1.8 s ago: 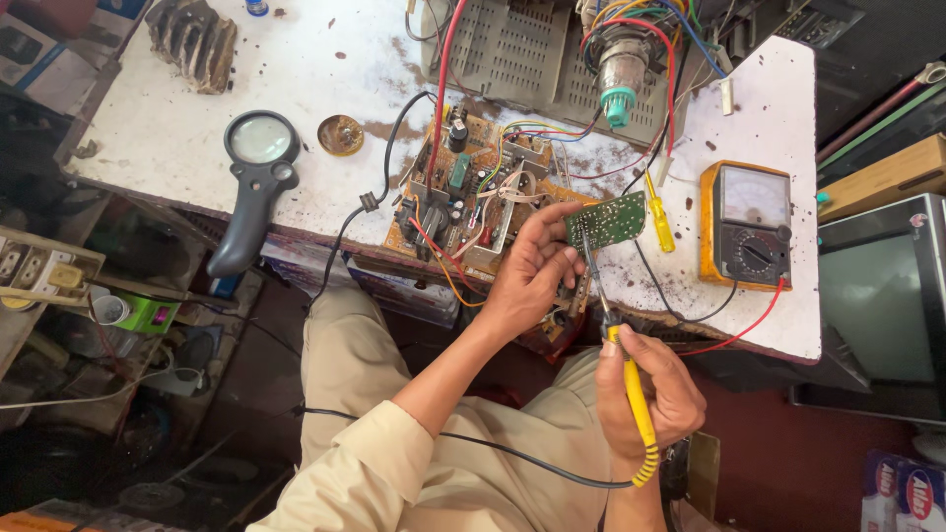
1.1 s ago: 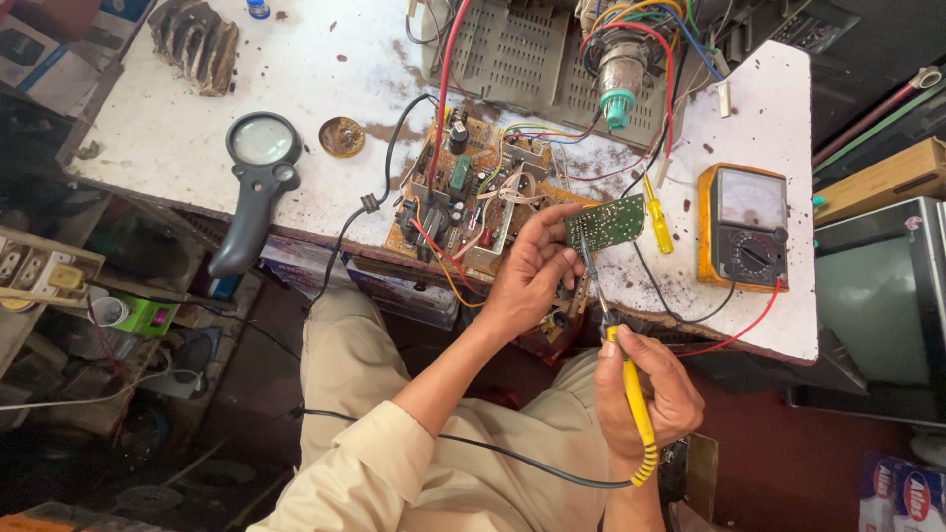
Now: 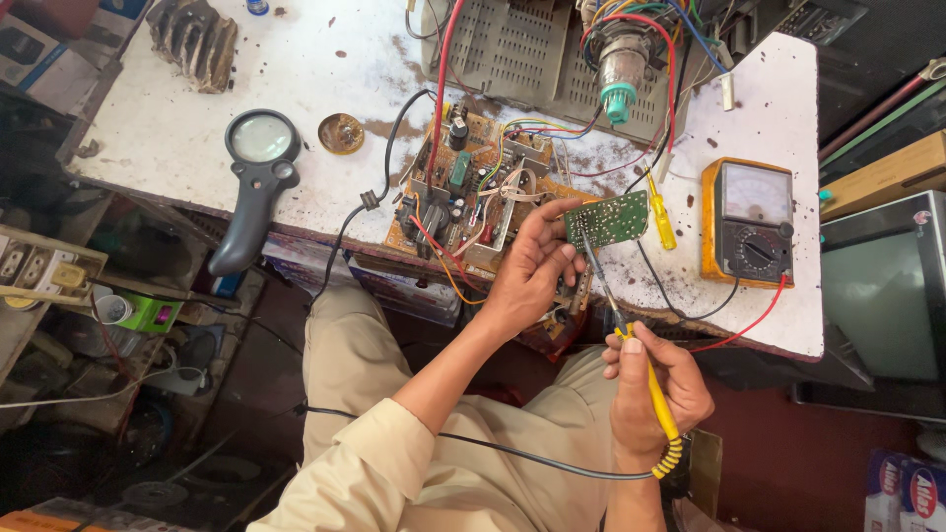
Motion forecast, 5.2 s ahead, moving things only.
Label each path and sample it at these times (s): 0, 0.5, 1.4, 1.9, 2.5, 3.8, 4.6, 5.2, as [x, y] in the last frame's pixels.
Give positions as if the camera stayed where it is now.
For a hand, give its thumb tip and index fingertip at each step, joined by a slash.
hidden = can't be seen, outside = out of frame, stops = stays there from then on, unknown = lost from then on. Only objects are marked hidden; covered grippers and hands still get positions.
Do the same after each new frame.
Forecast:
yellow soldering iron: [633, 335] [624, 341] [613, 345] [604, 338] [603, 344] [601, 344] [620, 356] [689, 199]
small green circuit board: [606, 220] [590, 218] [579, 216] [577, 213] [574, 212] [576, 206] [573, 204] [552, 201]
left hand: [573, 249]/[576, 202] [556, 248]/[559, 198] [544, 247]/[547, 197] [541, 245]/[544, 194] [538, 244]/[541, 191] [536, 240]/[540, 183] [532, 237]/[538, 179] [510, 231]/[514, 173]
right hand: [633, 343]/[638, 328] [626, 349]/[629, 337] [619, 351]/[621, 339] [608, 346]/[611, 332] [607, 351]/[610, 339] [602, 352]/[610, 334] [630, 355]/[637, 338] [631, 210]/[650, 209]

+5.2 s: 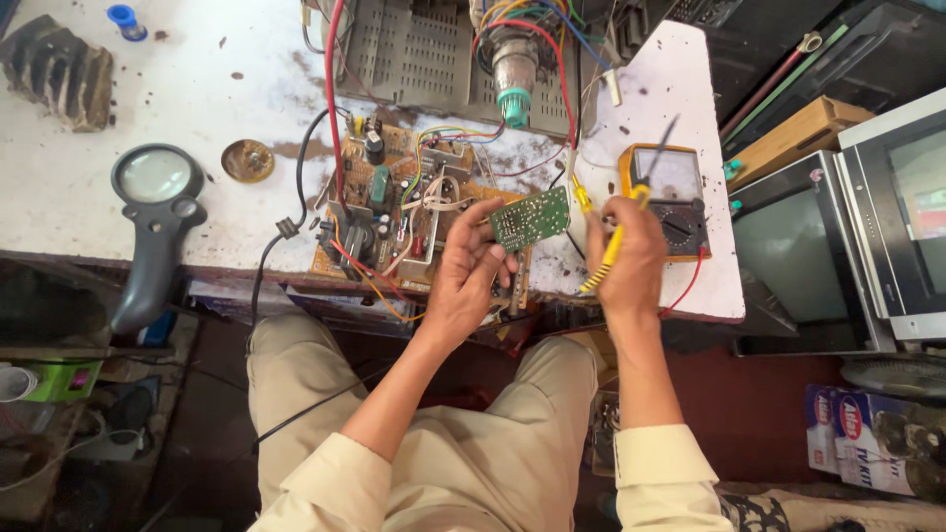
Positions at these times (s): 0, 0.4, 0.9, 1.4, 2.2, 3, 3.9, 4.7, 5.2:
yellow soldering iron: [637, 202] [669, 226] [614, 276] [604, 289] [592, 278] [596, 290] [590, 281] [585, 292] [588, 282]
small green circuit board: [531, 219] [538, 215] [534, 214] [532, 217] [524, 215] [522, 215] [517, 217] stops
yellow screwdriver: [581, 195] [615, 206] [530, 270] [526, 286] [513, 269] stops
left hand: [501, 248]/[496, 201] [509, 245]/[504, 199] [507, 241]/[502, 196] [504, 246]/[497, 200] [497, 245]/[489, 200] [494, 246]/[487, 200] [490, 246]/[482, 201] stops
right hand: [594, 217]/[608, 214] [619, 227]/[635, 224] [552, 286]/[583, 282] [541, 299]/[570, 295] [532, 285]/[560, 282] [532, 294]/[564, 294] [525, 283]/[556, 283] [518, 295]/[553, 298] [522, 289]/[557, 289]

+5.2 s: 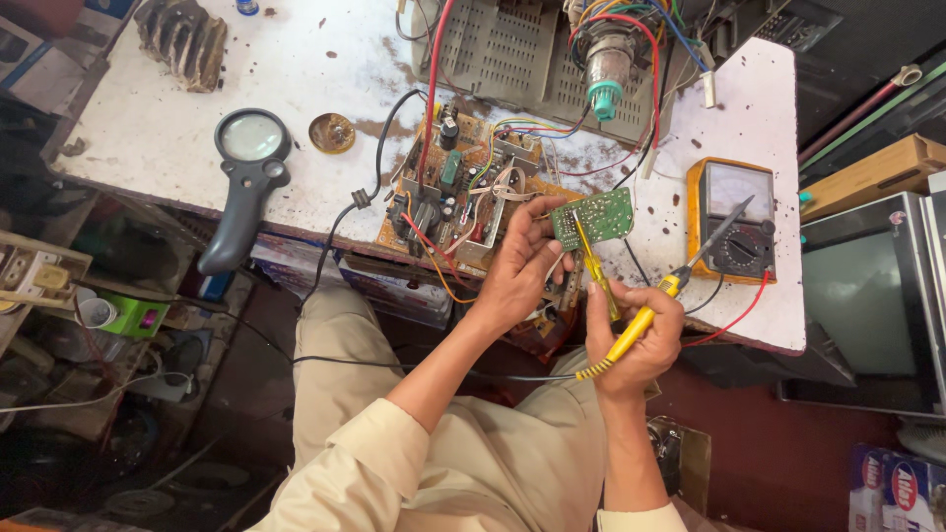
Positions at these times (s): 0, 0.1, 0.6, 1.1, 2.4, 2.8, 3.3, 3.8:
yellow soldering iron: [665, 288] [673, 294] [678, 290] [674, 288] [718, 290] [685, 336] [639, 329] [632, 327]
yellow screwdriver: [594, 266] [600, 267] [604, 263] [602, 262] [670, 243] stops
left hand: [561, 244]/[560, 199] [560, 245]/[559, 201] [560, 244]/[558, 198] [562, 243]/[560, 198] [565, 244]/[564, 199] [566, 245]/[567, 201] [573, 247]/[576, 204] [576, 250]/[580, 206]
right hand: [596, 287]/[632, 291] [603, 289]/[638, 296] [613, 287]/[645, 295] [604, 285]/[639, 291] [693, 280]/[704, 260] [703, 338]/[699, 320] [643, 340]/[650, 323] [637, 338]/[643, 318]

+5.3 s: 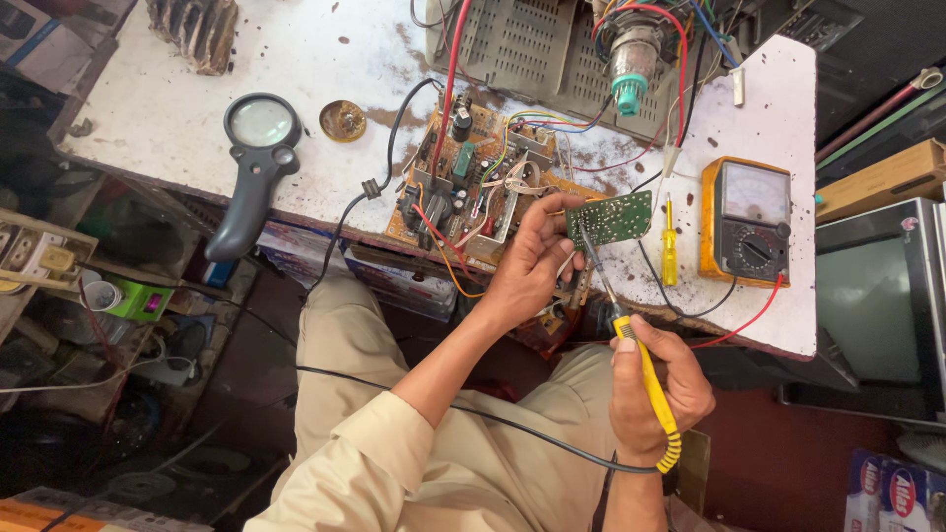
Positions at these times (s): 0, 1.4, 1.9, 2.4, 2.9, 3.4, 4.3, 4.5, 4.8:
right hand: [629, 340]/[639, 319] [642, 342]/[646, 326] [642, 337]/[646, 322] [648, 338]/[651, 322] stops

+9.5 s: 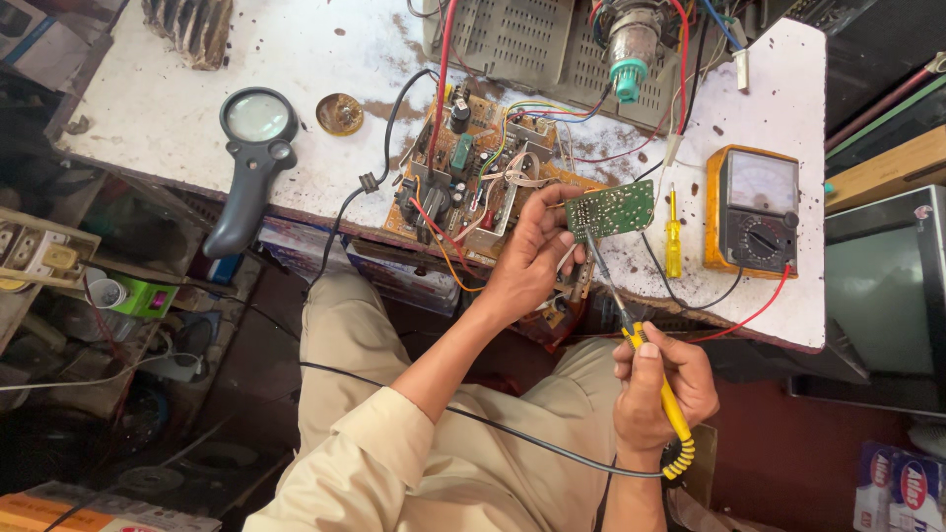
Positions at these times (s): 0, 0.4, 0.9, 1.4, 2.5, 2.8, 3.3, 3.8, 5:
yellow soldering iron: [640, 337] [636, 333] [641, 333] [644, 331] [656, 312] [656, 309] [670, 318] [712, 358] [724, 362]
right hand: [652, 344]/[647, 332] [649, 339]/[646, 327] [651, 340]/[650, 329] [654, 338]/[651, 328] [679, 316]/[670, 311] [683, 313]/[675, 311] [699, 321]/[687, 324] [726, 356]/[718, 356] [743, 359]/[735, 365]

